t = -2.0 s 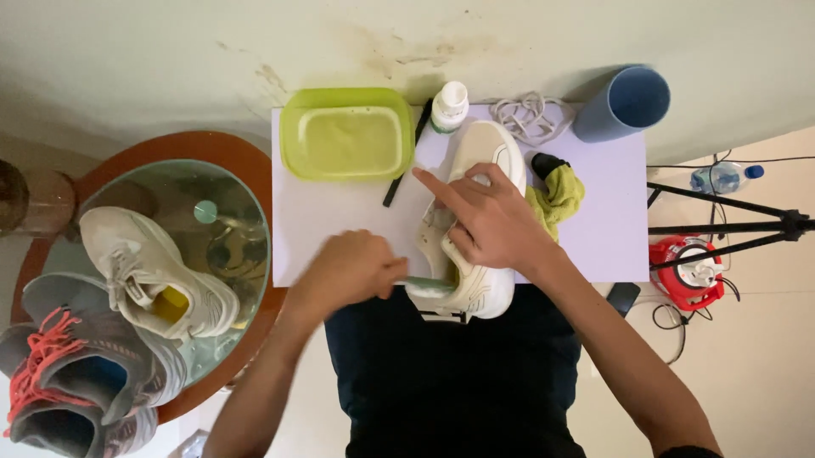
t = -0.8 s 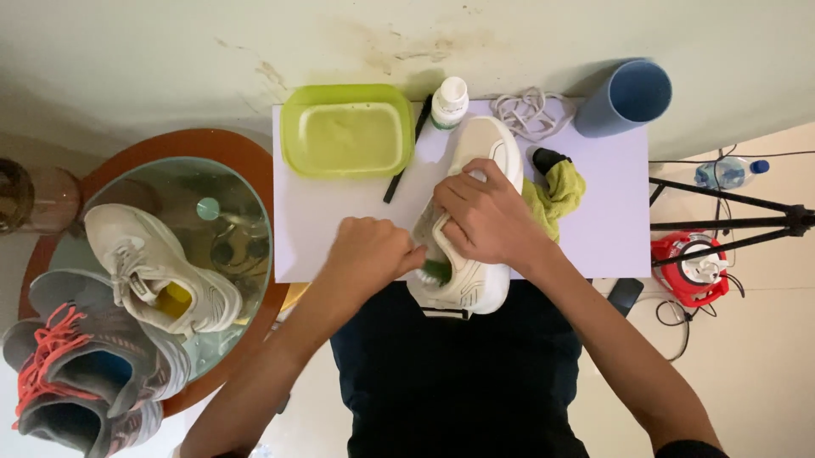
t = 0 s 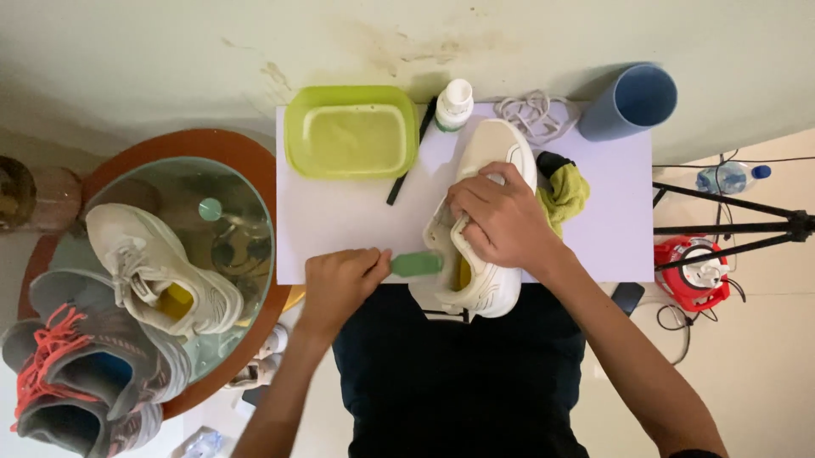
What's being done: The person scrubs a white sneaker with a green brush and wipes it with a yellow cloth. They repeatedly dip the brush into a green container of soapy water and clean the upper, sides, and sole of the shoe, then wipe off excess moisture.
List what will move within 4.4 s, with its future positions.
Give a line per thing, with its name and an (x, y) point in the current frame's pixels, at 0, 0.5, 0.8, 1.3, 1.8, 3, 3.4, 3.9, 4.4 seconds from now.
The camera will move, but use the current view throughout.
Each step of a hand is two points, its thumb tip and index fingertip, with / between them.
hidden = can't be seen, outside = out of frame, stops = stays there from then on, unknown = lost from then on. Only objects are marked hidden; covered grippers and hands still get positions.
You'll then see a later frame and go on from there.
white sneaker without laces: (476, 221) (479, 221) (479, 222) (480, 220) (479, 221) (479, 227) (470, 234) (465, 224) (411, 220)
green brush: (405, 265) (415, 236) (408, 233) (416, 248) (399, 230) (320, 149) (322, 154) stops
left hand: (390, 250)/(367, 281) (398, 232)/(381, 260) (392, 225)/(370, 255) (402, 241)/(381, 265) (382, 222)/(363, 252) (311, 164)/(300, 156) (322, 185)/(293, 148) (448, 303)/(382, 220) (362, 272)/(319, 197)
right hand: (463, 213)/(460, 221) (462, 212)/(459, 219) (459, 215)/(458, 220) (461, 214)/(458, 220) (458, 213)/(458, 219) (463, 217)/(459, 223) (477, 222)/(465, 231) (517, 224)/(494, 234) (501, 236)/(523, 171)

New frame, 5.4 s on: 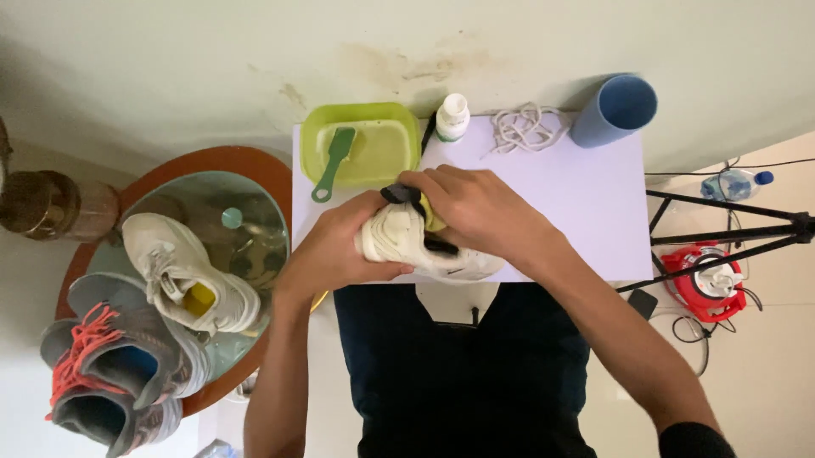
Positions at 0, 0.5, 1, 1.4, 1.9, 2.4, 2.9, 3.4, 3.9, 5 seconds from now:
white sneaker without laces: (427, 247) (420, 243) (426, 242) (430, 240) (428, 245) (440, 267) (459, 261) (494, 218) (475, 245) (463, 247)
green brush: (334, 163) (334, 163) (334, 163) (334, 163) (334, 163) (334, 163) (334, 163) (334, 163) (334, 163) (356, 145)
yellow cloth with black trim: (423, 210) (427, 211) (433, 207) (451, 195) (517, 177) (546, 184) (567, 188) stops
left hand: (409, 274)/(397, 205) (403, 272)/(393, 197) (404, 276)/(397, 199) (404, 274)/(394, 198) (397, 285)/(392, 210) (379, 291)/(401, 257) (401, 240)/(422, 249) (425, 232)/(434, 216) (440, 229)/(441, 249) (342, 158)/(342, 155)
right hand: (424, 212)/(403, 177) (416, 216)/(402, 187) (435, 219)/(413, 194) (437, 203)/(425, 177) (506, 180)/(518, 151) (535, 179)/(564, 141) (471, 260)/(436, 223) (478, 239)/(495, 188) (575, 248)/(609, 205) (477, 221)/(475, 218)

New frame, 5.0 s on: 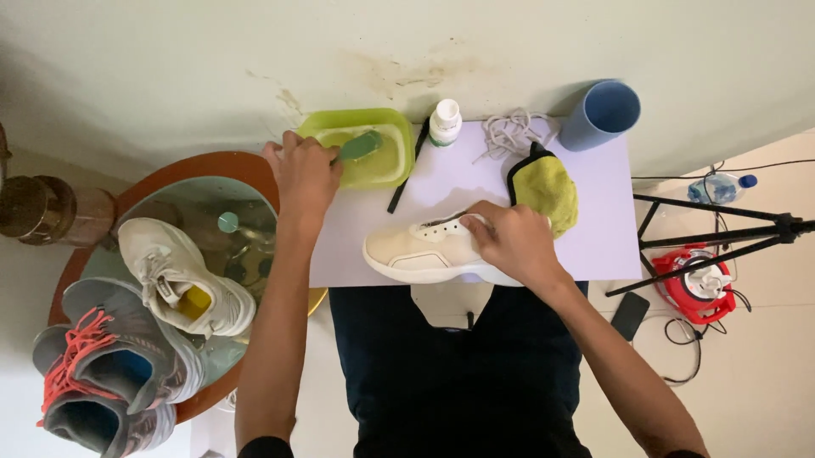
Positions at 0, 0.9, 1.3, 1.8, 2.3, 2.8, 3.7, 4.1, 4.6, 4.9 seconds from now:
green brush: (350, 150) (342, 177) (334, 170) (395, 242) (392, 235) (470, 257) (468, 270) (441, 220) (490, 256) (501, 255)
left hand: (336, 164)/(337, 161) (342, 197)/(334, 179) (333, 195)/(327, 171) (381, 244)/(379, 239) (373, 231)/(368, 240) (463, 246)/(448, 243) (472, 251)/(455, 248) (429, 207)/(419, 203) (479, 241)/(470, 234) (496, 236)/(485, 229)
right hand: (469, 223)/(467, 221) (474, 207)/(470, 209) (475, 212)/(470, 212) (473, 216)/(469, 216) (477, 209)/(466, 217) (479, 205)/(475, 224) (477, 202)/(485, 230) (488, 199)/(495, 226) (482, 193)/(499, 226) (483, 199)/(493, 225)

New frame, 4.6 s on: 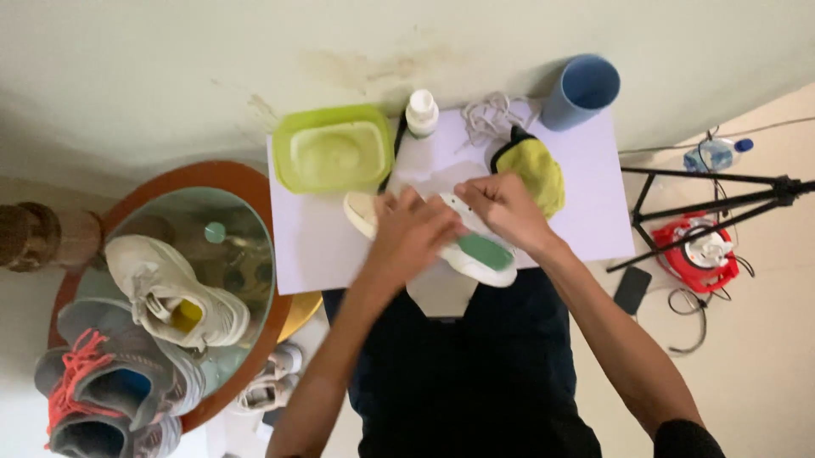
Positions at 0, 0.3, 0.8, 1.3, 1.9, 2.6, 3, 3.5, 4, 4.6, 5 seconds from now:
green brush: (474, 247) (485, 245) (462, 232) (445, 221) (431, 218) (419, 241) (450, 256) (387, 206) (448, 251) (434, 235) (441, 239)
left hand: (462, 232)/(454, 226) (479, 226)/(468, 219) (448, 220)/(436, 224) (414, 206)/(405, 230) (408, 221)/(404, 244) (405, 217)/(387, 229) (440, 223)/(424, 235) (362, 177)/(353, 195) (452, 217)/(434, 222) (434, 200)/(425, 209) (438, 207)/(429, 213)

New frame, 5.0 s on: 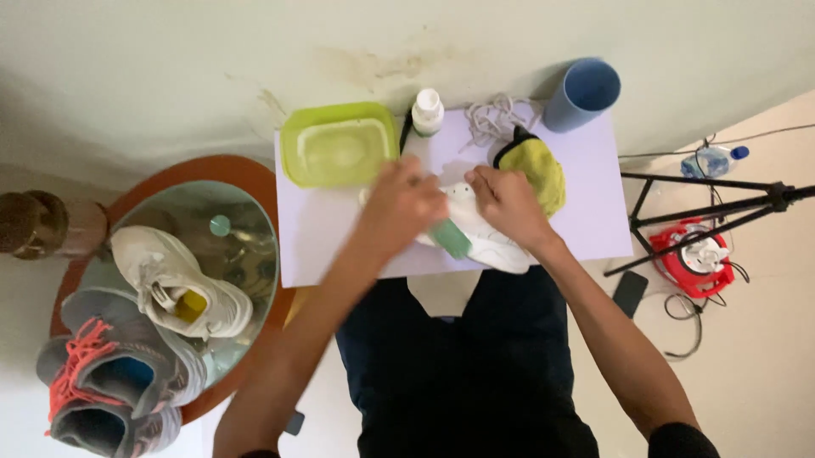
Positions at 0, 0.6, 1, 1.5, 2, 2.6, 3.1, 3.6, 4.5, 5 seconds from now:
white sneaker without laces: (452, 226) (449, 232) (447, 235) (448, 241) (446, 242) (447, 244) (451, 240) (455, 238) (451, 235) (441, 252)
green brush: (444, 234) (414, 224) (433, 239) (360, 217) (375, 229) (414, 232) (453, 238) (438, 225) (302, 159) (305, 157)
left hand: (442, 203)/(433, 208) (397, 201)/(391, 216) (425, 209)/(413, 223) (346, 197)/(342, 217) (345, 217)/(345, 243) (390, 214)/(384, 237) (430, 211)/(423, 232) (413, 206)/(412, 227) (283, 164)/(283, 177) (297, 174)/(280, 156)
right hand: (474, 173)/(484, 202) (472, 184)/(483, 212) (467, 196)/(477, 221) (468, 221)/(475, 234) (461, 229)/(465, 240) (469, 210)/(477, 236) (476, 196)/(486, 224) (507, 242)/(492, 253) (502, 229)/(521, 258) (492, 239)/(507, 265)

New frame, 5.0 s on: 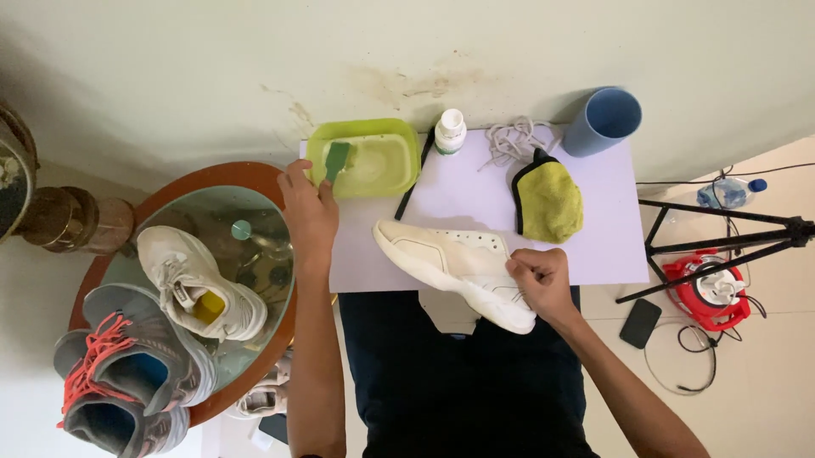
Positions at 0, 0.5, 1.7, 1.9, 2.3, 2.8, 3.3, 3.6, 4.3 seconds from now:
white sneaker without laces: (458, 268) (457, 260) (449, 237) (436, 229) (443, 222) (436, 221) (438, 220) (434, 222) (452, 229)
yellow cloth with black trim: (548, 198) (548, 198) (451, 175) (455, 208) (477, 254) (470, 234) (502, 267) (483, 228) (540, 212)
left hand: (323, 185)/(309, 167) (389, 248)/(341, 204) (463, 231)/(399, 146) (449, 225)/(390, 152) (461, 222)/(398, 149) (452, 213)/(388, 152) (443, 208)/(377, 153) (442, 218)/(376, 157) (413, 190)/(403, 161)
right hand: (510, 259)/(524, 285) (523, 265)/(527, 290) (442, 198)/(442, 170) (444, 233)/(448, 219) (471, 284)/(474, 282) (451, 250)/(462, 245) (497, 281)/(505, 290) (478, 236)/(487, 231) (518, 244)/(504, 238)

